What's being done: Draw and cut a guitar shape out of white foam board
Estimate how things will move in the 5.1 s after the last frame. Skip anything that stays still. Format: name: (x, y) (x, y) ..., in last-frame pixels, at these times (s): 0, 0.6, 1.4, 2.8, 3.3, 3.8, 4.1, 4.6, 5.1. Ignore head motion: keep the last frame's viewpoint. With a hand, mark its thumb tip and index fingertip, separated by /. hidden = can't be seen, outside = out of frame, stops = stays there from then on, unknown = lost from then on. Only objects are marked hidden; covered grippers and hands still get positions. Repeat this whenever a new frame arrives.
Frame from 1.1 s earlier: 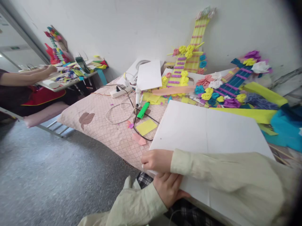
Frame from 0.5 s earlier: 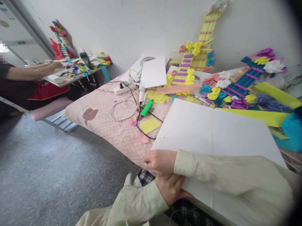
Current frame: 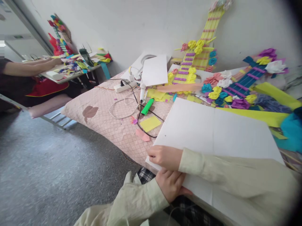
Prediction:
small white tissue wad: (148, 156) (152, 155) (168, 117) (162, 128) (158, 136) (152, 151) (155, 144) (174, 112) (167, 118)
left hand: (197, 197)/(187, 172) (197, 198)/(187, 171) (196, 201)/(188, 168) (196, 201)/(188, 169) (196, 202)/(188, 168) (195, 199)/(186, 171) (197, 200)/(187, 172) (194, 200)/(188, 168) (185, 177)/(187, 168)
right hand: (152, 161)/(155, 166) (156, 154)/(158, 158) (169, 125)/(166, 128) (167, 131)/(163, 133) (164, 137)/(159, 138) (159, 150)/(156, 153) (160, 148)/(157, 149) (176, 116)/(172, 119) (171, 119)/(167, 120)

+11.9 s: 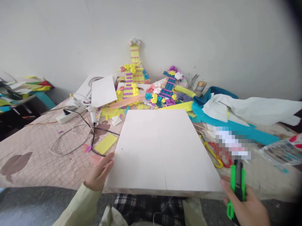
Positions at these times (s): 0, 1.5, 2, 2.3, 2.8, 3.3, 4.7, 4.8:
large white foam board: (161, 142) (173, 140) (174, 141) (174, 139) (174, 64) (162, 152) (157, 168) (157, 168)
green utility knife: (236, 190) hidden hidden hidden (252, 131) (216, 104) (182, 115) (182, 116)
left hand: (113, 161)/(114, 155) (130, 164)/(131, 156) (124, 166)/(126, 156) (109, 155)/(113, 144) (109, 116)/(106, 108) (107, 109)/(110, 110) (139, 142)/(139, 138) (145, 141)/(144, 139)

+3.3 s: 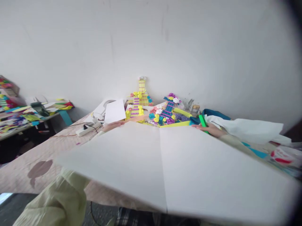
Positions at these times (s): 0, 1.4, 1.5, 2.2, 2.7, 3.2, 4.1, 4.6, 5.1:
large white foam board: (163, 160) (156, 163) stops
green utility knife: (203, 123) (177, 130) (177, 131) (175, 139) (181, 137) (169, 138) (166, 144) (167, 151) (168, 156)
left hand: (122, 125)/(123, 125) (144, 154)/(144, 151) (149, 154)/(148, 152) (147, 154)/(147, 154) (140, 154)/(140, 158) (146, 139)/(147, 137) (149, 132)/(145, 136) (152, 134)/(145, 135) (151, 132)/(144, 134)
right hand: (197, 129)/(200, 127) (172, 130)/(173, 128) (172, 131)/(172, 129) (170, 139)/(170, 137) (176, 136)/(174, 137) (165, 136)/(164, 135) (162, 144)/(161, 140) (162, 151)/(161, 146) (163, 157)/(162, 151)

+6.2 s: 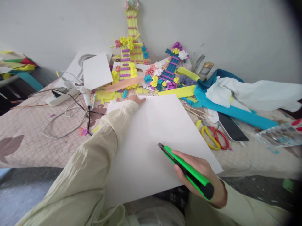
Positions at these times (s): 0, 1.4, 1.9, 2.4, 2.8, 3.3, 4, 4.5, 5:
green utility knife: (186, 171) hidden (222, 144) (209, 152) (196, 167) (187, 165) (185, 161) (181, 156) (188, 171)
left hand: (145, 99)/(137, 100) (145, 99)/(137, 100) (141, 99)/(138, 97) (137, 197)/(145, 192) (141, 187)/(144, 190) (144, 187)/(143, 187) (145, 189)/(145, 187) (142, 191)/(139, 187) (139, 186)/(144, 196)

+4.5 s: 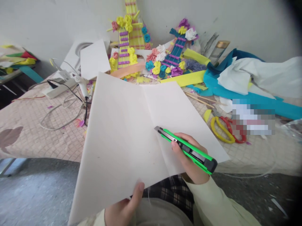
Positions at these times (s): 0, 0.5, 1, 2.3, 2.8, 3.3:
large white foam board: (149, 131) (152, 134) (151, 134) (116, 134) (149, 128) (179, 122)
green utility knife: (186, 149) (195, 166) (201, 187) (226, 180) (188, 150) hidden
left hand: (139, 186)/(138, 182) (136, 181)/(142, 192) (135, 178)/(141, 190) (127, 176)/(132, 185) unknown
right hand: (174, 142)/(175, 137) (180, 155)/(180, 148) (183, 172)/(182, 161) (207, 174)/(210, 155) (178, 146)/(181, 131) unknown

